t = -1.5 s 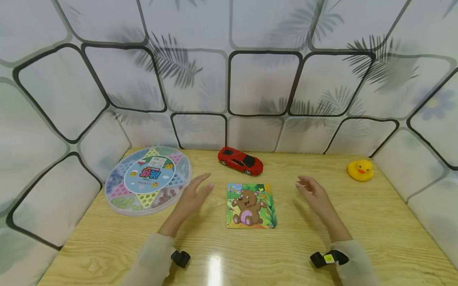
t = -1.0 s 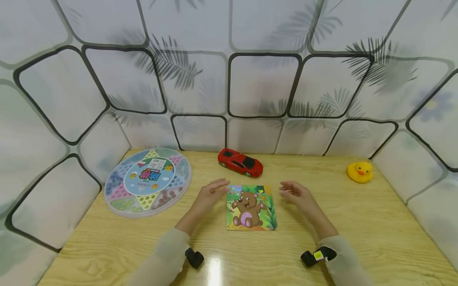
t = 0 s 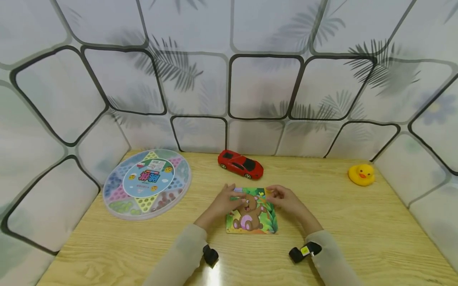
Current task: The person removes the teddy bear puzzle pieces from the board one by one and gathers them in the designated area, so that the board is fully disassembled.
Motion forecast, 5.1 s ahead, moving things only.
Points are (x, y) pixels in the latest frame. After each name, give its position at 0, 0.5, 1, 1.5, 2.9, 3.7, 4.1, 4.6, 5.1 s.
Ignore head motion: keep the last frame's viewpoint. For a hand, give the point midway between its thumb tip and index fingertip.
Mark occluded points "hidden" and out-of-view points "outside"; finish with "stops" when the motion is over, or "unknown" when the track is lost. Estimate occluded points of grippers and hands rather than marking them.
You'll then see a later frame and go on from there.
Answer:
green puzzle piece with yellow butterfly: (263, 195) (263, 195) (263, 195) (263, 194) (267, 193) (287, 185) stops
right hand: (266, 193) (266, 195) (264, 196) (264, 196) (268, 190) (289, 182) (288, 183) (289, 183) (285, 181)

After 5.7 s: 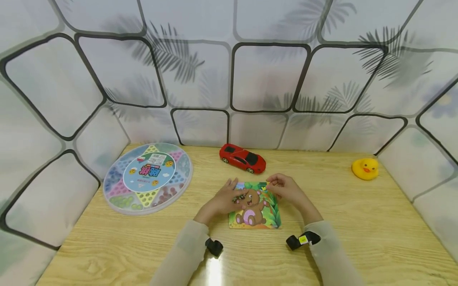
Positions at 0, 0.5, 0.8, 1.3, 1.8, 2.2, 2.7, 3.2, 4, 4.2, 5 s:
puzzle piece with bear's head: (251, 189) (251, 189) (251, 189) (251, 189) (251, 189) (251, 189) (251, 188) (252, 188) (255, 188) (262, 188) (295, 182)
right hand: (266, 184) (259, 190) (258, 192) (258, 193) (258, 192) (259, 191) (260, 189) (260, 189) (264, 188) (271, 186) (304, 180)

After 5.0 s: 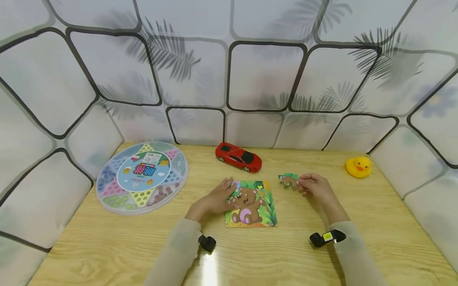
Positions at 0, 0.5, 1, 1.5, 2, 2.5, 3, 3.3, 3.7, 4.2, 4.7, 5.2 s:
puzzle piece with bear's head: (291, 180) (302, 180) stops
right hand: (299, 179) (309, 178) (310, 180) (311, 179) (307, 177) (283, 176) (258, 182) (248, 181) (241, 187) stops

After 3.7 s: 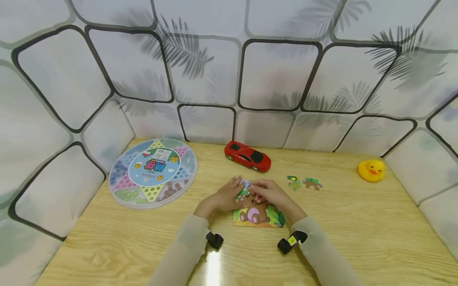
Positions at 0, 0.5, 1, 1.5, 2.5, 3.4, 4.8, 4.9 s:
blue and green corner puzzle piece: (243, 188) (243, 188) (243, 188) (243, 188) (243, 187) (245, 188) (309, 176) (313, 176)
right hand: (250, 186) (248, 186) (250, 185) (249, 186) (248, 185) (250, 185) (313, 173) (318, 173)

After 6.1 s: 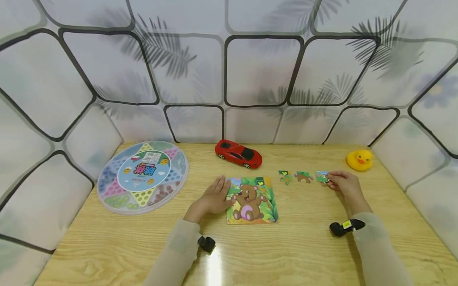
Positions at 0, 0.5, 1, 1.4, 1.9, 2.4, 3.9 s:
right hand: (326, 174) (328, 173) (324, 170) (305, 171) (279, 184) (267, 195) (267, 197)

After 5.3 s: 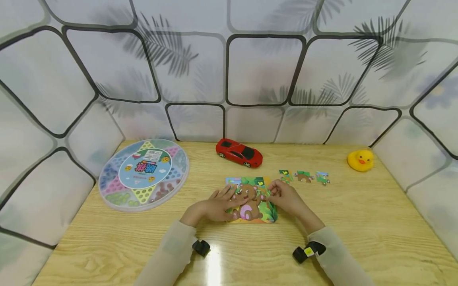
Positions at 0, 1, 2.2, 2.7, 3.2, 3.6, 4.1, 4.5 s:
puzzle piece with bear's paw: (264, 195) (265, 195) (328, 180) (340, 181) stops
right hand: (268, 194) (269, 192) (330, 174) (347, 175) (347, 176) (349, 175) (347, 175) (338, 171)

